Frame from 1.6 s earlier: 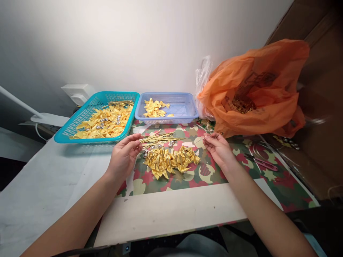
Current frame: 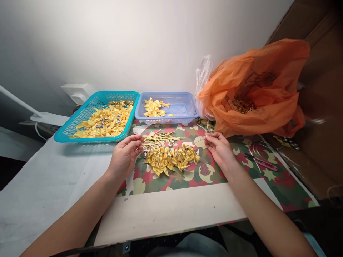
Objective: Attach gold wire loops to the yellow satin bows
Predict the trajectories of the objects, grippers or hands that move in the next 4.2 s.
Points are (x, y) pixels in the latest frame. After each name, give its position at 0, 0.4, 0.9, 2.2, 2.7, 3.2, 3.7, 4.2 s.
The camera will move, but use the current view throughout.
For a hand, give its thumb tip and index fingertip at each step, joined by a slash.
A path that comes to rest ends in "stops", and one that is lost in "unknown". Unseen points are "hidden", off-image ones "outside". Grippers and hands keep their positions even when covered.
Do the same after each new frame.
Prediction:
left hand: (143, 141)/(141, 137) (143, 141)/(141, 137) (144, 139)/(140, 135) (142, 137)/(139, 134) (142, 138)/(138, 136) (141, 138)/(138, 138) (138, 137)/(134, 139) (136, 136)/(132, 139)

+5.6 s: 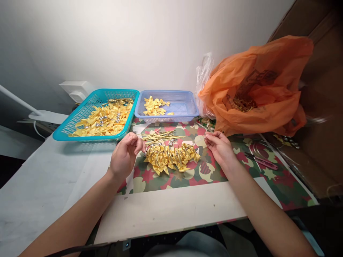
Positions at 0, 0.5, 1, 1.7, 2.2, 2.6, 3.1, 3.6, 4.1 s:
left hand: (136, 135)/(134, 147) (142, 136)/(136, 148) (134, 136)/(129, 147) (136, 136)/(136, 144) (143, 140)/(140, 152) (164, 163)/(152, 157) (162, 160)/(151, 159) (153, 150)/(140, 153) (134, 138)/(127, 150)

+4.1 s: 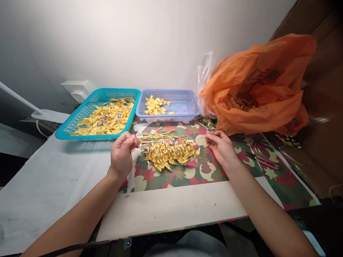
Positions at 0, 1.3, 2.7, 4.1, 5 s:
left hand: (135, 137)/(128, 149) (149, 144)/(146, 151) (144, 146)/(133, 157) (166, 155)/(158, 153) (145, 148)/(145, 158)
right hand: (205, 134)/(216, 136) (203, 144)/(196, 149) (204, 140)/(203, 145) (202, 142)/(198, 146) (200, 142)/(198, 146)

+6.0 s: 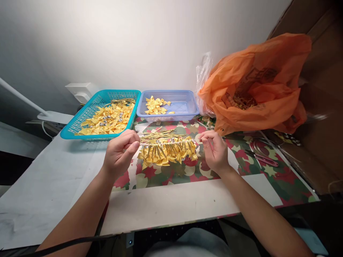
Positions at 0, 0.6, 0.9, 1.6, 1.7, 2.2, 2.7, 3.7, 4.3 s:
left hand: (139, 142)/(129, 154) (152, 150)/(131, 159) (155, 149)/(138, 157) (148, 142)/(139, 150) (145, 140)/(141, 151) (131, 133)/(151, 139) (145, 145)/(145, 139) (153, 143)/(153, 139) (150, 141)/(150, 140)
right hand: (204, 139)/(202, 142) (200, 140)/(200, 144) (195, 142)/(196, 146) (193, 141)/(194, 147) (194, 140)/(193, 145) (200, 136)/(198, 142) (208, 134)/(206, 140) (199, 134)/(199, 141) (195, 137)/(198, 144)

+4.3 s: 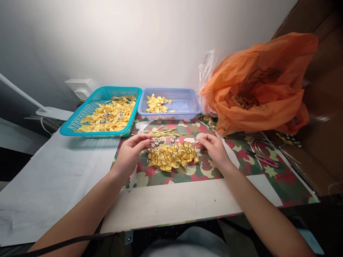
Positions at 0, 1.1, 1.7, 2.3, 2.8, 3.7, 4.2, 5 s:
left hand: (152, 139)/(152, 138) (148, 144)/(143, 153) (170, 146)/(171, 141) (181, 140)/(184, 144) (178, 138)/(179, 126) (176, 137)/(171, 139) (177, 143)/(174, 140) (173, 144)/(171, 137)
right hand: (197, 136)/(200, 143) (193, 143)/(195, 147) (190, 138)/(191, 142) (182, 136)/(177, 135) (186, 133)/(185, 131) (183, 143)/(183, 145) (177, 146)/(176, 141) (179, 143)/(177, 140)

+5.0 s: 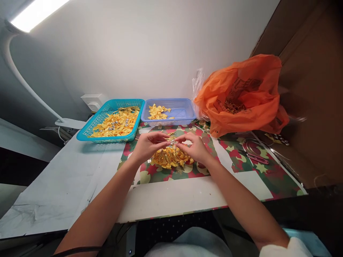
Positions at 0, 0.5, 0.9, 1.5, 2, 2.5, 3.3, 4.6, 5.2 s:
single yellow satin bow: hidden hidden hidden hidden hidden (239, 99) (225, 150) (233, 172) (231, 166)
left hand: (171, 143)/(170, 139) (153, 149)/(150, 148) (149, 152)/(146, 149) (145, 157)/(144, 154) unknown
right hand: (177, 144)/(175, 141) (192, 144)/(192, 146) (195, 142)/(195, 143) (214, 141)/(218, 140) unknown

